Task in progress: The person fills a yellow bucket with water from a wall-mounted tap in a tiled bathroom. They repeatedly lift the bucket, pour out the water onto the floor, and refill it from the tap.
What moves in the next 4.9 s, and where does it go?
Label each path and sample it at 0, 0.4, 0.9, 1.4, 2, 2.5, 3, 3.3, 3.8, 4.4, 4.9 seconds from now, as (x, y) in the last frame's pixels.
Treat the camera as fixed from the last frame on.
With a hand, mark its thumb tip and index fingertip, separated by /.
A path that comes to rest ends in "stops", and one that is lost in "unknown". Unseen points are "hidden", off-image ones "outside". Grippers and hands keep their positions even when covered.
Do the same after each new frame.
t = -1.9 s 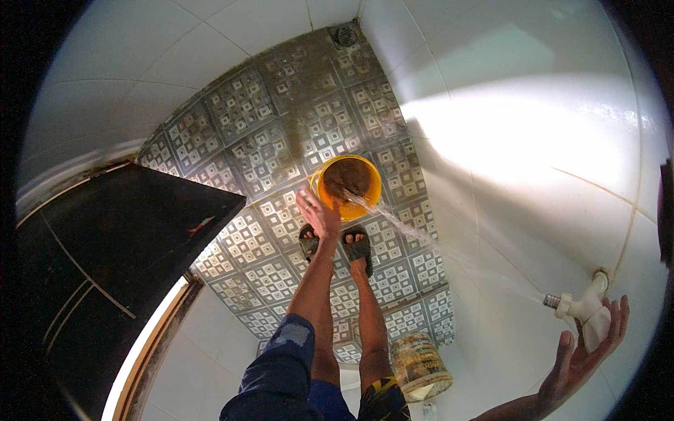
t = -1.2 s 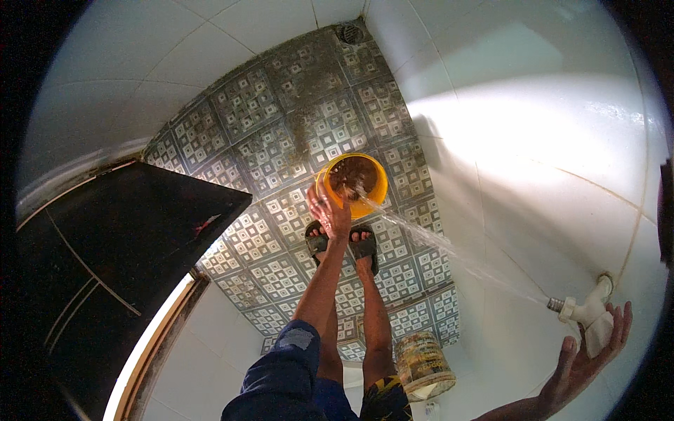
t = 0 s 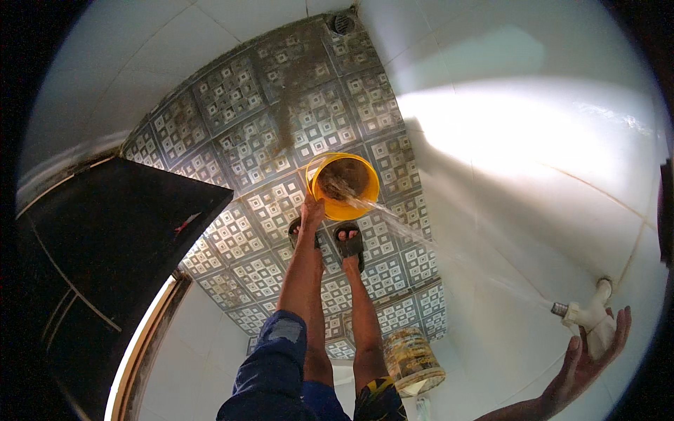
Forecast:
yellow plastic bucket: (344, 187) (350, 181) (336, 185) (331, 193) (339, 181) (347, 187) (325, 185) (344, 205) (340, 194) (277, 209) (268, 203)
left hand: (322, 200)/(316, 185) (329, 195)/(319, 177) (325, 197)/(316, 183) (309, 206)/(309, 200) (317, 190)/(309, 173) (328, 199)/(329, 171) (312, 196)/(307, 179) (322, 218)/(321, 207) (324, 213)/(322, 208) (268, 222)/(267, 218) (265, 214)/(263, 200)

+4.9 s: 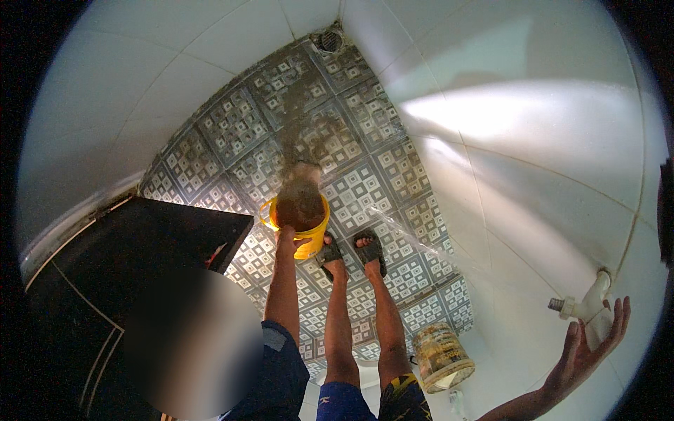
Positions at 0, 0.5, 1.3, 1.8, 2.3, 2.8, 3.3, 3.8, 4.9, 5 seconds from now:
yellow plastic bucket: (299, 223) (316, 222) (312, 216) (308, 190) (315, 167) (313, 178) (269, 137) (227, 124) (365, 206) (365, 202)
left hand: (297, 234)/(294, 221) (303, 222)/(304, 219) (301, 206)/(294, 207) (295, 182)/(272, 177) (296, 151)/(269, 145) (296, 133)/(292, 134) (304, 86)/(284, 77) (257, 102)/(252, 68) (335, 214)/(329, 192) (341, 213)/(333, 194)
right hand: (581, 323)/(623, 303) (580, 326)/(624, 306) (579, 328)/(623, 307) (577, 329)/(617, 305) (579, 328)/(616, 304) (576, 337)/(615, 307) (578, 339)/(612, 306) (573, 343)/(614, 305) (570, 337)/(618, 305) (570, 335)/(618, 305)

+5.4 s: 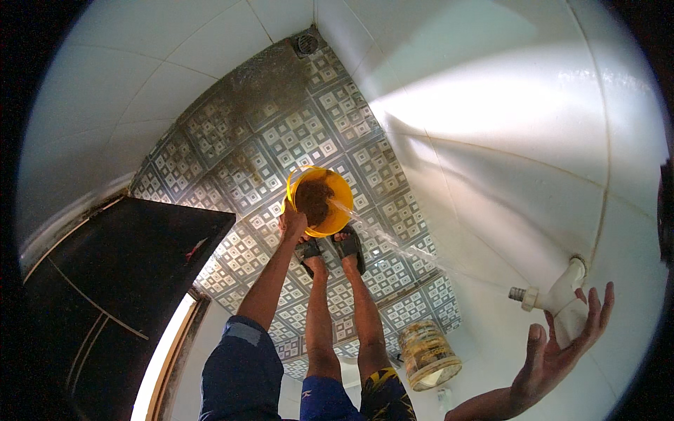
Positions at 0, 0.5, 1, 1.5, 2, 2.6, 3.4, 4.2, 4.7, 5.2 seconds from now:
yellow plastic bucket: (321, 202) (325, 209) (327, 229) (326, 226) (339, 204) (346, 223) (341, 212) (358, 232) (331, 241) (343, 207)
left hand: (303, 208)/(292, 198) (302, 218)/(293, 207) (305, 242)/(300, 238) (307, 239)/(295, 227) (320, 227)/(311, 206) (328, 242)/(314, 221) (316, 234)/(306, 209) (334, 248)/(326, 218) (312, 269)/(300, 242) (320, 234)/(307, 208)
right hand: (533, 325)/(595, 292) (537, 319)/(595, 292) (538, 319)/(596, 292) (540, 319)/(597, 293) (541, 319)/(600, 292) (543, 318)/(600, 294) (545, 317)/(600, 294) (551, 315)/(603, 292) stops

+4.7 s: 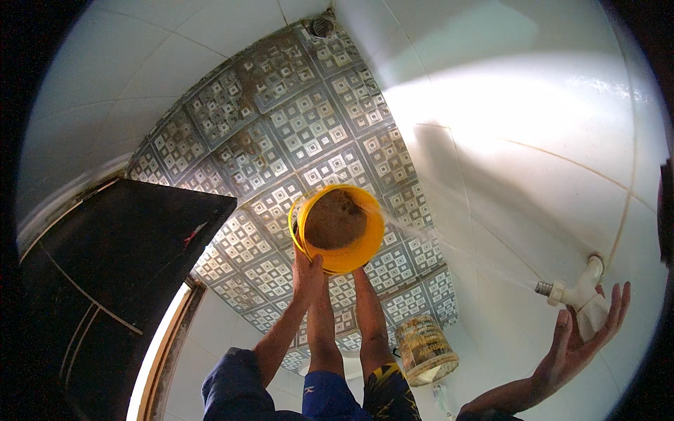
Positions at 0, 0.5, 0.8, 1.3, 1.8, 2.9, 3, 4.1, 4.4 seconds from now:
yellow plastic bucket: (340, 229) (355, 194) (368, 219) (370, 192) (324, 152) (319, 127) (319, 124) (295, 94) (292, 148)
left hand: (319, 259)/(307, 230) (329, 221)/(316, 194) (342, 239)/(333, 214) (349, 213)/(332, 190) (310, 155)/(286, 149) (321, 105)/(311, 95) (321, 103)/(311, 94) (275, 102)/(298, 87) (287, 151)/(298, 147)

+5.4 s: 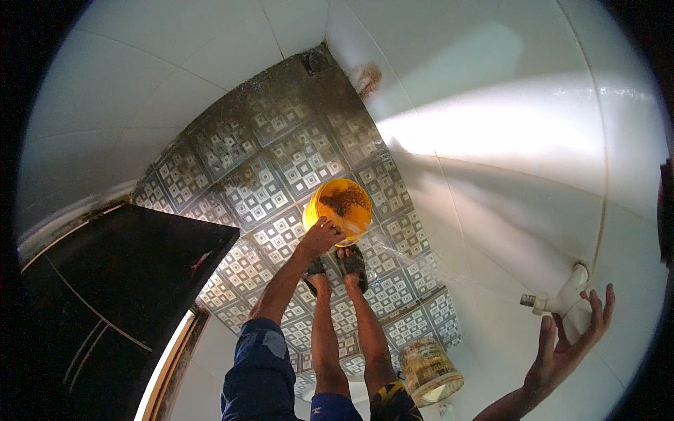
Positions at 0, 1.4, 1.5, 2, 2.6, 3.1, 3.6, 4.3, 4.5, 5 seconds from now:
yellow plastic bucket: (339, 213) (304, 223) (304, 223) (338, 210) (316, 215) (318, 220) (363, 208) (341, 225) (329, 226) (343, 192)
left hand: (334, 239)/(342, 236) (311, 245)/(314, 243) (308, 247)/(311, 245) (321, 244)/(331, 235) (326, 248)/(328, 242) (309, 250)/(316, 243) (336, 228)/(349, 218) (323, 255)/(336, 242) (322, 236)/(331, 218) (321, 169)/(325, 150)

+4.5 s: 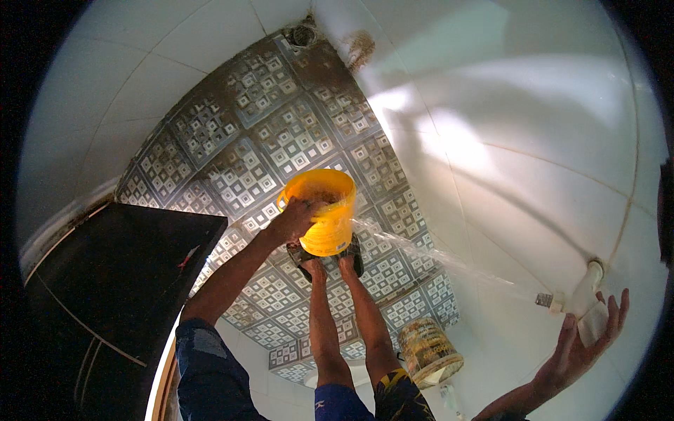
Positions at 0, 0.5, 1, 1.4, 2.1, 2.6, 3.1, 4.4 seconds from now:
yellow plastic bucket: (321, 210) (335, 174) (349, 206) (328, 213) (347, 211) (348, 192) (339, 208) (328, 195)
left hand: (314, 222)/(323, 203) (310, 151)/(314, 129) (309, 162)/(319, 166) (329, 218)/(340, 220) (380, 226)/(388, 229) (357, 220)/(371, 224) (321, 235)/(340, 231) (306, 198)/(294, 181)

